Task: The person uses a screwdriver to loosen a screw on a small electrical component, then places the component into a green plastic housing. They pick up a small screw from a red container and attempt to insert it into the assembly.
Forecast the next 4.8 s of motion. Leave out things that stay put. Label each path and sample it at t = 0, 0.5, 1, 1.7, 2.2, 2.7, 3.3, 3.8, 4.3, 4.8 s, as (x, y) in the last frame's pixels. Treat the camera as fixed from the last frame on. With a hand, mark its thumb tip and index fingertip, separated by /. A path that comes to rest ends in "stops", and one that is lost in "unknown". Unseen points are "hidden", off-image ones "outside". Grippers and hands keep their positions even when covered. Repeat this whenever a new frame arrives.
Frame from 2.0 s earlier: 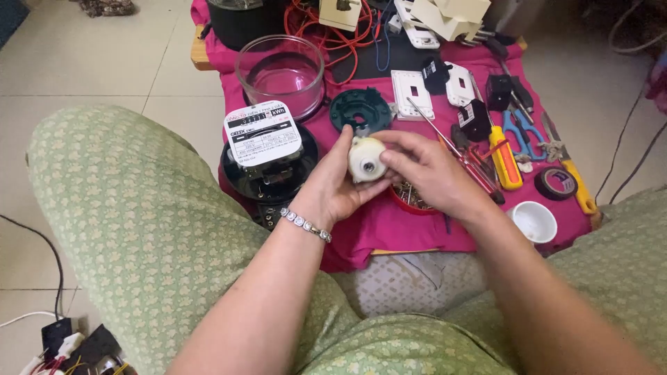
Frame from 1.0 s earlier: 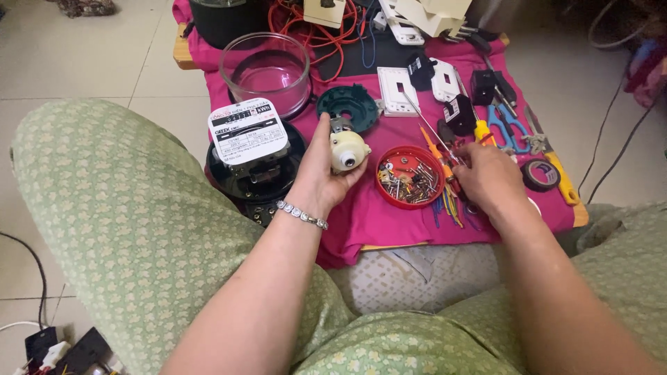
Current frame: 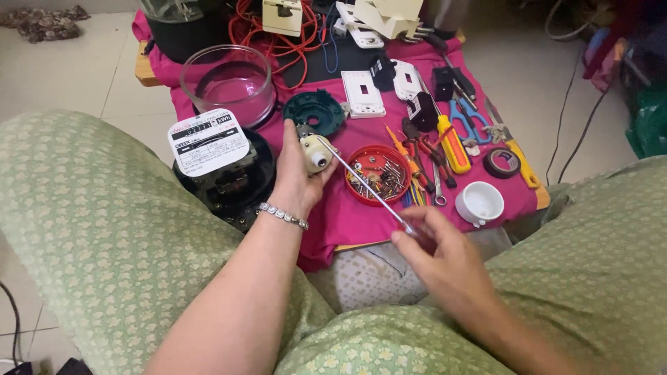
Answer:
long red-handled screwdriver: (386, 206) (373, 214) (374, 214) (377, 214) (378, 213) (377, 215) (376, 215) (374, 215) (373, 217) (375, 222)
left hand: (288, 119)/(308, 132) (288, 124)/(299, 134) (289, 125)/(300, 136) (291, 124)/(293, 134) (292, 125)/(298, 134) (294, 124)/(297, 132) stops
right hand: (395, 237)/(395, 227) (389, 243)/(383, 223) (391, 242)/(385, 223) (392, 244)/(390, 220) (391, 245)/(390, 215) (390, 244)/(397, 240) (391, 241)/(394, 237) (387, 242)/(392, 236) (382, 248)/(388, 244) (393, 228)/(391, 250)

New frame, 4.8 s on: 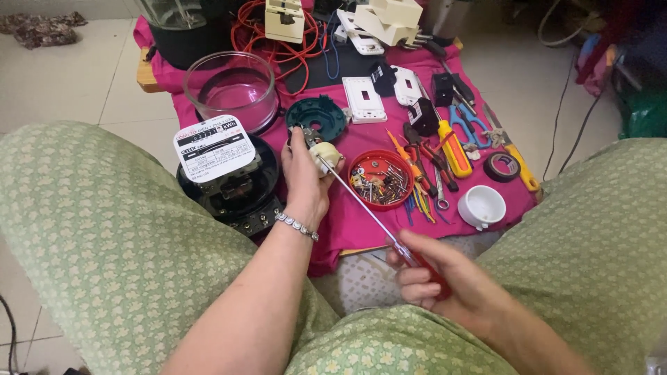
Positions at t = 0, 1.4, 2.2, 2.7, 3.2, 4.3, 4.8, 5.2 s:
long red-handled screwdriver: (384, 228) (382, 224) (375, 220) (398, 206) (399, 207) (384, 219) stops
left hand: (296, 129)/(298, 134) (295, 129)/(295, 134) (294, 127)/(304, 130) (283, 139)/(305, 140) (267, 138)/(304, 133) (306, 131)/(316, 142) (310, 131)/(311, 145) (313, 130)/(309, 146)
right hand: (399, 234)/(397, 256) (389, 244)/(377, 226) (391, 237)/(372, 224) (412, 228)/(401, 215) (411, 228)/(402, 213) (396, 248)/(389, 220) (395, 243)/(389, 216) (396, 241)/(388, 215)

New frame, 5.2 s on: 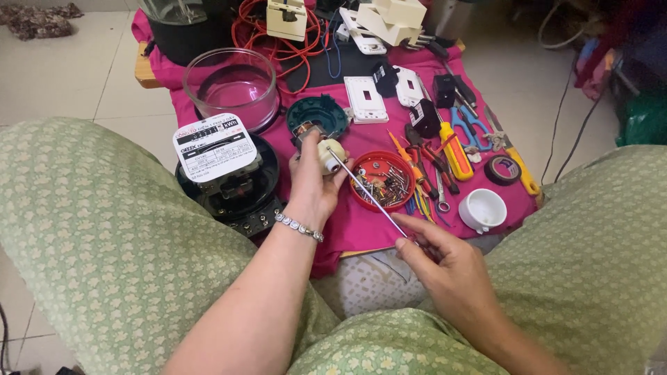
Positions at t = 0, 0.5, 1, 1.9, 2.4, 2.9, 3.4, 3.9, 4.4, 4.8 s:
left hand: (316, 130)/(311, 145) (316, 129)/(309, 141) (318, 129)/(308, 138) (324, 130)/(311, 139) (328, 131)/(314, 138) (323, 129)/(305, 138) (324, 130)/(307, 137) (323, 129)/(305, 135) (305, 117)/(324, 128) (310, 119)/(321, 129)
right hand: (399, 243)/(391, 217) (394, 250)/(399, 243) (396, 246)/(403, 239) (413, 227)/(400, 259) (413, 226)/(403, 251) (406, 231)/(389, 232) (408, 233)/(404, 236) (402, 236)/(390, 222) (397, 234)/(381, 225) (410, 233)/(398, 224)

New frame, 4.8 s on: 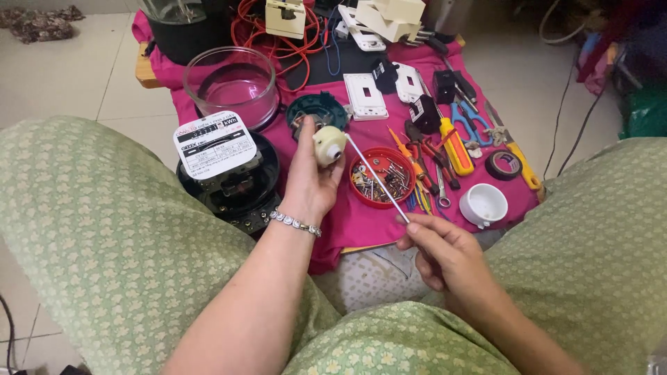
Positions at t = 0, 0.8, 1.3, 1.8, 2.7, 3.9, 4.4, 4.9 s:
long red-handled screwdriver: (397, 207) (395, 198) (396, 202) (394, 208) (391, 213) (392, 220) stops
left hand: (309, 116)/(320, 127) (315, 123)/(320, 132) (314, 128)/(300, 133) (319, 127)/(309, 134) (322, 130)/(311, 130) stops
right hand: (410, 229)/(399, 221) (402, 236)/(402, 209) (406, 232)/(402, 203) (400, 236)/(398, 205) (409, 234)/(396, 210) (407, 229)/(405, 240) (412, 226)/(394, 254) (411, 228)/(398, 251)

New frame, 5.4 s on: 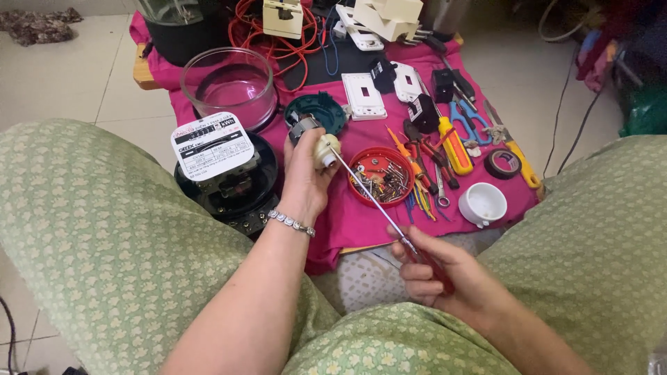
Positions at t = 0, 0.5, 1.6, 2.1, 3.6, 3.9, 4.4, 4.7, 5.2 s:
small motor with cream plastic gearbox: (318, 143) (320, 141) (319, 142) (318, 141) (323, 146) (329, 147) (328, 150) (336, 148) (373, 155)
long red-handled screwdriver: (391, 221) (389, 219) (387, 214) (383, 214) (433, 167) (422, 148) (415, 147) (397, 115) (397, 115)
left hand: (322, 130)/(307, 126) (325, 127)/(311, 130) (322, 128)/(309, 132) (321, 126)/(307, 129) (324, 127)/(317, 136) (340, 125)/(311, 127) (345, 135)/(317, 134) (361, 150)/(323, 122) (389, 182)/(375, 122)
right hand: (410, 230)/(394, 237) (409, 233)/(387, 232) (404, 233)/(391, 220) (393, 239)/(384, 221) (439, 182)/(433, 171) (417, 164)/(416, 146) (416, 156)/(421, 135) (385, 147)/(386, 137) (366, 144)/(367, 147)

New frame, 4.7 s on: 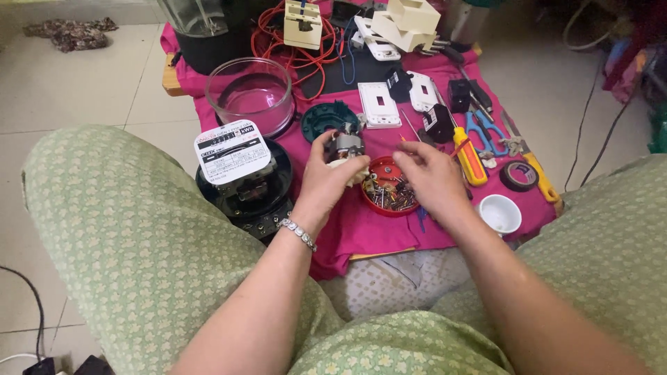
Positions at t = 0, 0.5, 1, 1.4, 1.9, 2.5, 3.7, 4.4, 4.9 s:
small motor with cream plastic gearbox: (348, 156) (385, 164) (404, 161) (407, 159) (427, 152) (403, 157) (409, 154) (403, 161) (389, 166)
round green plastic housing: (329, 121) (329, 121) (330, 123) (329, 120) (337, 152) (338, 154) (333, 144) stops
left hand: (372, 159)/(336, 131) (399, 191)/(387, 132) (334, 140)/(308, 117) (326, 135)/(328, 126) (319, 163)/(320, 156) (349, 177)/(355, 143) (364, 159)/(368, 152) (373, 156)/(371, 151) (348, 130)/(360, 137)
right hand: (397, 156)/(399, 146) (377, 153)/(379, 155) (414, 133)/(404, 153) (398, 151)/(399, 152) (413, 146)/(422, 139) (387, 175)/(407, 131) (396, 177)/(413, 126) (386, 189)/(399, 134) (377, 193)/(387, 135)

